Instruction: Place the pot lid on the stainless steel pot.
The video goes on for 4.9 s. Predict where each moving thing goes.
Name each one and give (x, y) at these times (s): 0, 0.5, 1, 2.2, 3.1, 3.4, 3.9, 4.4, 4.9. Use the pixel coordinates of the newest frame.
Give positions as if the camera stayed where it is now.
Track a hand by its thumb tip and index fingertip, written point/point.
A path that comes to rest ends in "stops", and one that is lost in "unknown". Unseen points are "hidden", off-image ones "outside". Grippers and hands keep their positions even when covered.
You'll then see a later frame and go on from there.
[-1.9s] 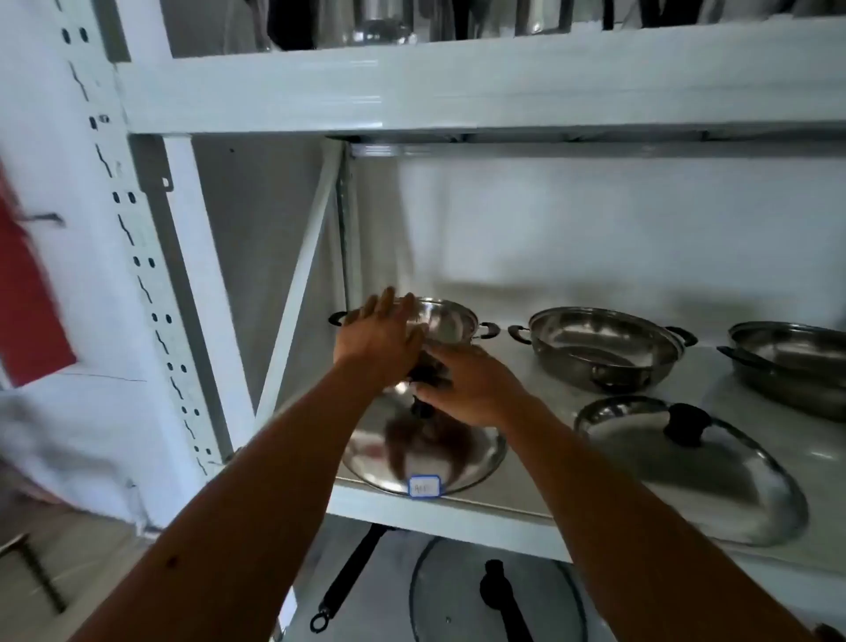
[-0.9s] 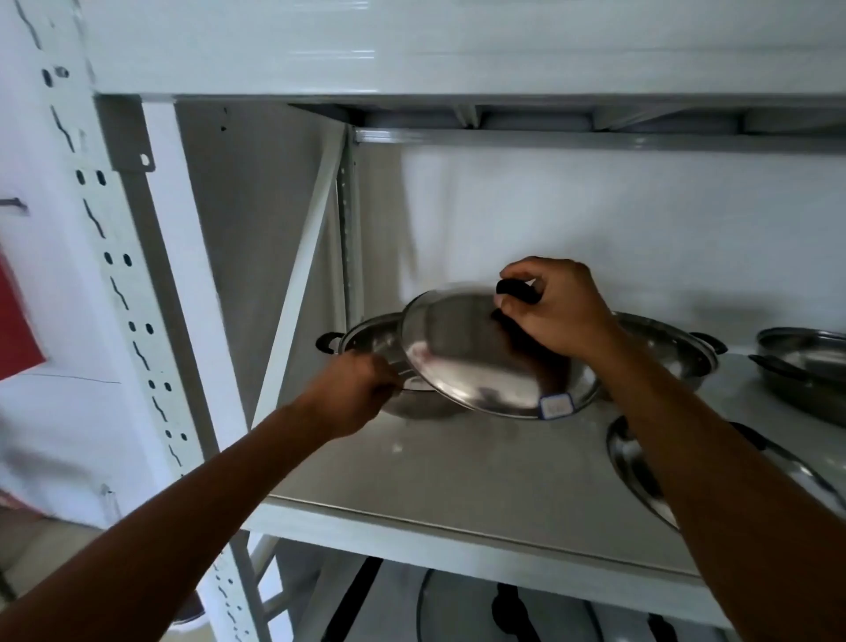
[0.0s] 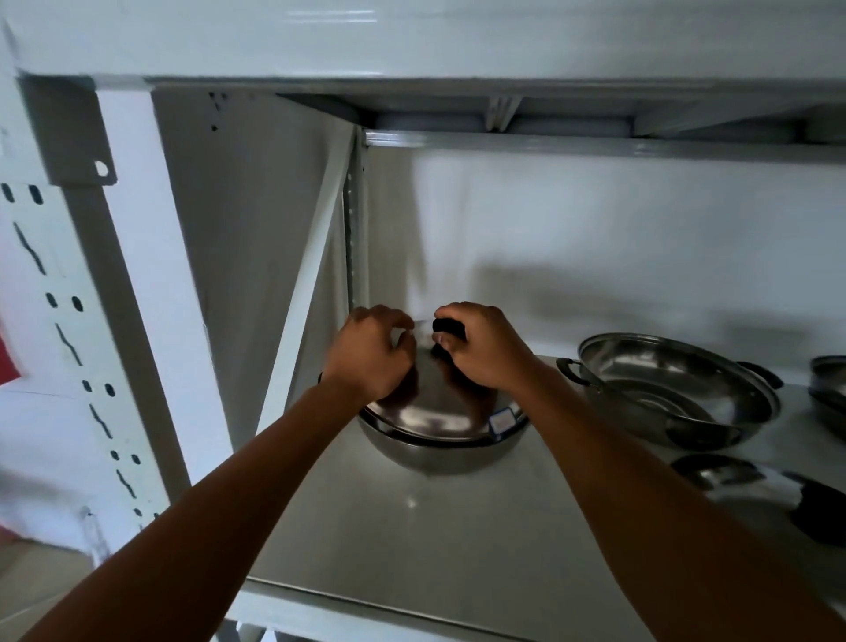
steel lid with blue sticker: (442, 387) (437, 393) (435, 402) (375, 366) stops
steel lid with black knob: (780, 506) (780, 506) (780, 506) (780, 506) outside outside (779, 438) (761, 439) (748, 439)
stainless steel pot: (674, 389) (674, 389) (674, 389) (674, 389) (656, 397) (743, 472) (724, 497) stops
left hand: (407, 334)/(412, 326) (417, 337)/(423, 332) (449, 327)/(449, 316) (740, 418)/(718, 423) (757, 473)/(767, 457) (686, 416)/(704, 426) (689, 374)/(697, 369) (692, 380)/(689, 375) (696, 378)/(692, 378)
right hand: (437, 335)/(435, 322) (436, 345)/(430, 329) (452, 344)/(449, 317) (824, 489)/(792, 462) outside (801, 364)/(791, 343) (730, 381)/(723, 369) (727, 379)/(714, 364) (729, 378)/(718, 360)

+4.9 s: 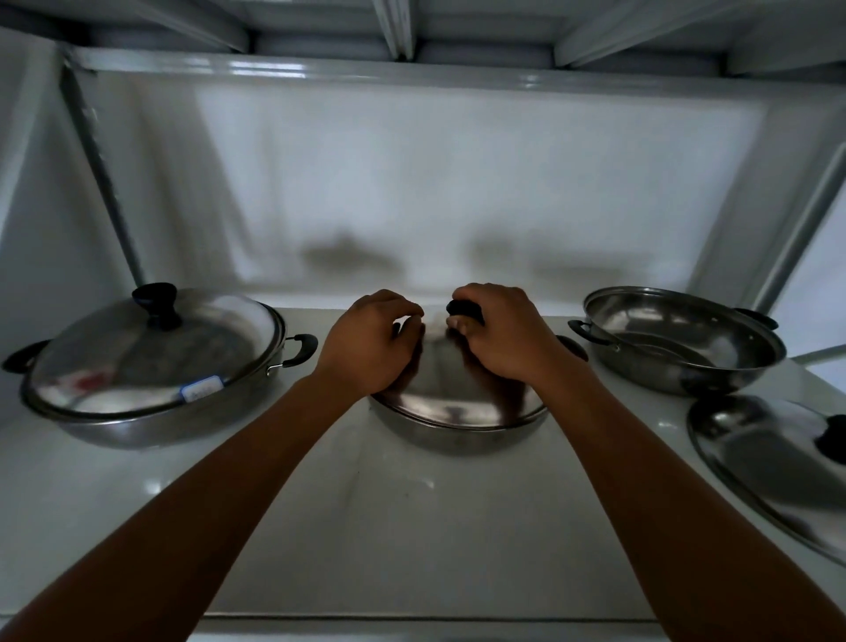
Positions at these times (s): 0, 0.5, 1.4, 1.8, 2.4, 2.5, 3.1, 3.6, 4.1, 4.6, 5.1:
steel lid with black knob: (453, 373) (451, 372) (444, 358) stops
steel lid with black knob: (783, 470) (783, 470) (783, 470) (783, 470) outside outside (716, 355) (705, 370) (697, 372) (695, 371) (689, 357)
stainless steel pot: (681, 340) (681, 340) (681, 340) (681, 340) (701, 334) (708, 327) (823, 439) stops
left hand: (414, 317)/(423, 318) (416, 324)/(422, 334) (685, 343)/(682, 324) (768, 350)/(750, 340) (713, 368)/(704, 367) (703, 371)/(697, 370) (721, 340)/(728, 332) (664, 337)/(683, 321) (662, 339)/(677, 329) (687, 340)/(682, 338) (703, 340)/(677, 321)
right hand: (452, 315)/(452, 298) (456, 321)/(459, 312) (694, 350)/(679, 316) (796, 363)/(775, 317) outside outside (759, 299)/(752, 294) (730, 316)/(724, 314) (736, 316)/(733, 322) (735, 316)/(723, 313) (734, 313)/(716, 286)

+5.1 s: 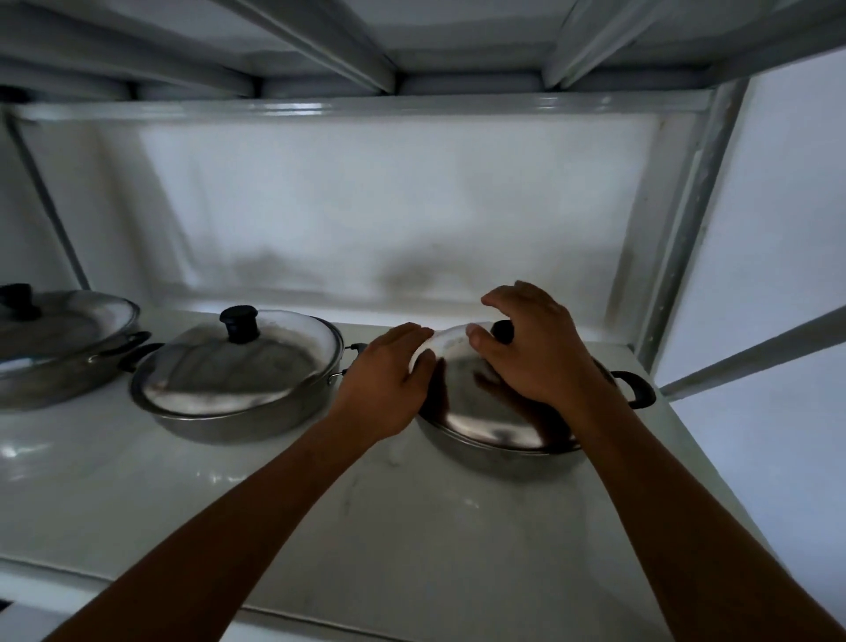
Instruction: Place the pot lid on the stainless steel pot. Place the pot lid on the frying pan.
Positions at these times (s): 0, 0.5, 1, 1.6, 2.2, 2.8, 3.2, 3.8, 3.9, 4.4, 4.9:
glass lid with black handle: hidden (207, 626) (207, 626) (207, 626) (214, 623) (132, 599) (141, 522) stops
black frying pan: hidden hidden hidden outside (99, 514) (81, 529) (64, 569) (86, 570) (88, 569) (101, 566) (111, 564)
left hand: (430, 351)/(434, 333) (204, 398)/(225, 346) outside outside (38, 586)/(57, 553) outside/(10, 601) outside stops
right hand: (472, 325)/(482, 299) (259, 410)/(287, 346) outside outside (150, 605)/(175, 602) (72, 601)/(74, 597) (108, 517)/(118, 520) (105, 516)/(107, 526) (104, 515)/(102, 525) (112, 515)/(120, 521) (107, 514)/(123, 509)

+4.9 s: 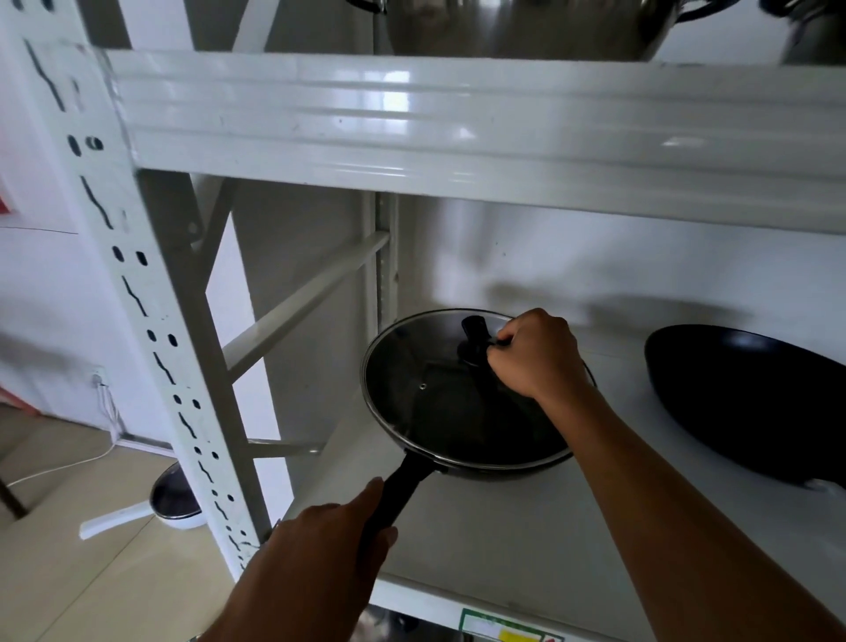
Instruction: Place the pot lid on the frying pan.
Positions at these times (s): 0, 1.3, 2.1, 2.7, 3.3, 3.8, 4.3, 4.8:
glass lid with brown knob: outside outside outside outside outside (796, 456) (777, 452) (821, 443)
black frying pan: (753, 401) (753, 401) (753, 401) (753, 401) (784, 404) outside (844, 490) (845, 478)
left hand: (399, 514)/(392, 450) (499, 403)/(474, 360) outside outside outside outside outside outside
right hand: (497, 348)/(501, 348) (557, 327)/(572, 319) outside outside outside outside outside outside

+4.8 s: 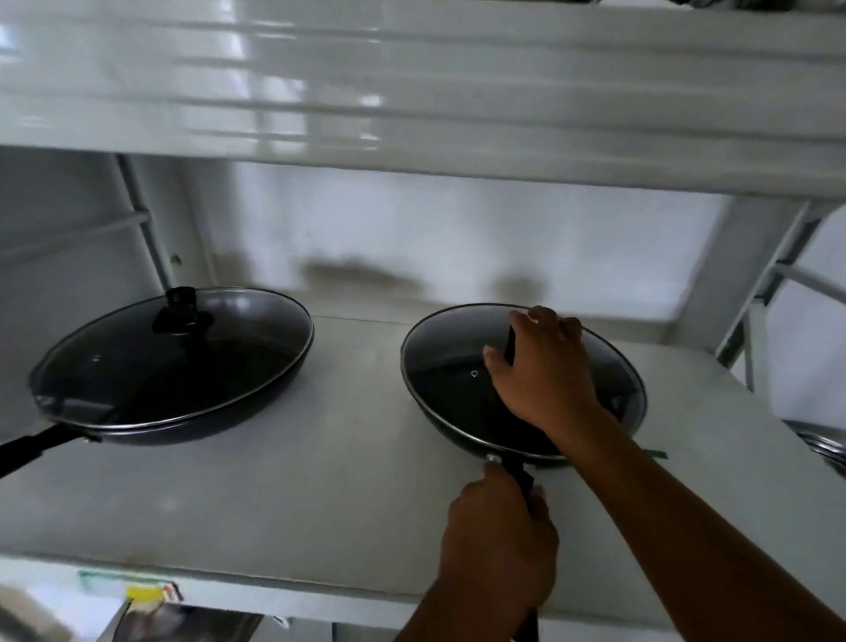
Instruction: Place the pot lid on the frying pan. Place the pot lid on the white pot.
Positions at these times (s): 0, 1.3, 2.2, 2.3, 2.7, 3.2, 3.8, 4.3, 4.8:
glass lid with brown knob: (520, 381) (484, 355) (484, 355) (484, 355) hidden hidden hidden hidden hidden
black frying pan: (516, 408) (549, 270) stops
small steel lid with black knob: (185, 625) (185, 625) (185, 625) (185, 625) outside (191, 641) outside (191, 569) (195, 560)
small stainless steel pot: hidden hidden (155, 574) (155, 574) (155, 574) (206, 528) (169, 552) (164, 630) (187, 616)
left hand: (535, 479)/(524, 492) (170, 590)/(192, 512) (119, 631)/(130, 601) (138, 613)/(149, 585) (181, 555)/(190, 543) (190, 543)/(212, 531) (129, 623)/(139, 618) (88, 613)/(100, 619) (88, 613)/(111, 616)
right hand: (489, 349)/(514, 316) (227, 548)/(271, 478) (178, 635)/(200, 598) (166, 634)/(186, 603) (149, 624)/(169, 594) (182, 613)/(198, 585) (173, 614)/(169, 604) (178, 555)/(184, 538) (182, 547)/(184, 527)

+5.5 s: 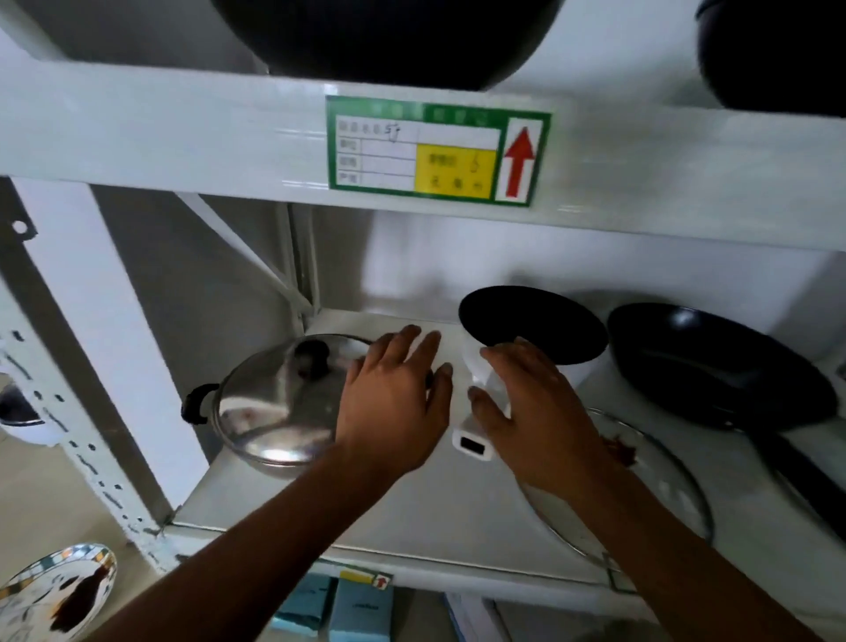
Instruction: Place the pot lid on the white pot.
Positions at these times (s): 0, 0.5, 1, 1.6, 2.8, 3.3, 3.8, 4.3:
glass lid with crown knob: (634, 490) (634, 490) (613, 491) (691, 448) (556, 380) stops
white pot with handle: (533, 334) (533, 334) (530, 341) (532, 372) (546, 421) (526, 415) stops
left hand: (446, 367)/(434, 331) (554, 386)/(535, 354) (525, 403)/(512, 388) (512, 454)/(503, 416) (565, 501)/(542, 468) outside/(813, 382) outside/(837, 410) (835, 472)/(789, 463)
right hand: (474, 389)/(486, 350) (603, 408)/(602, 370) (613, 463)/(607, 442) (704, 391)/(701, 396) (556, 350)/(554, 339) (825, 405)/(811, 347) outside outside

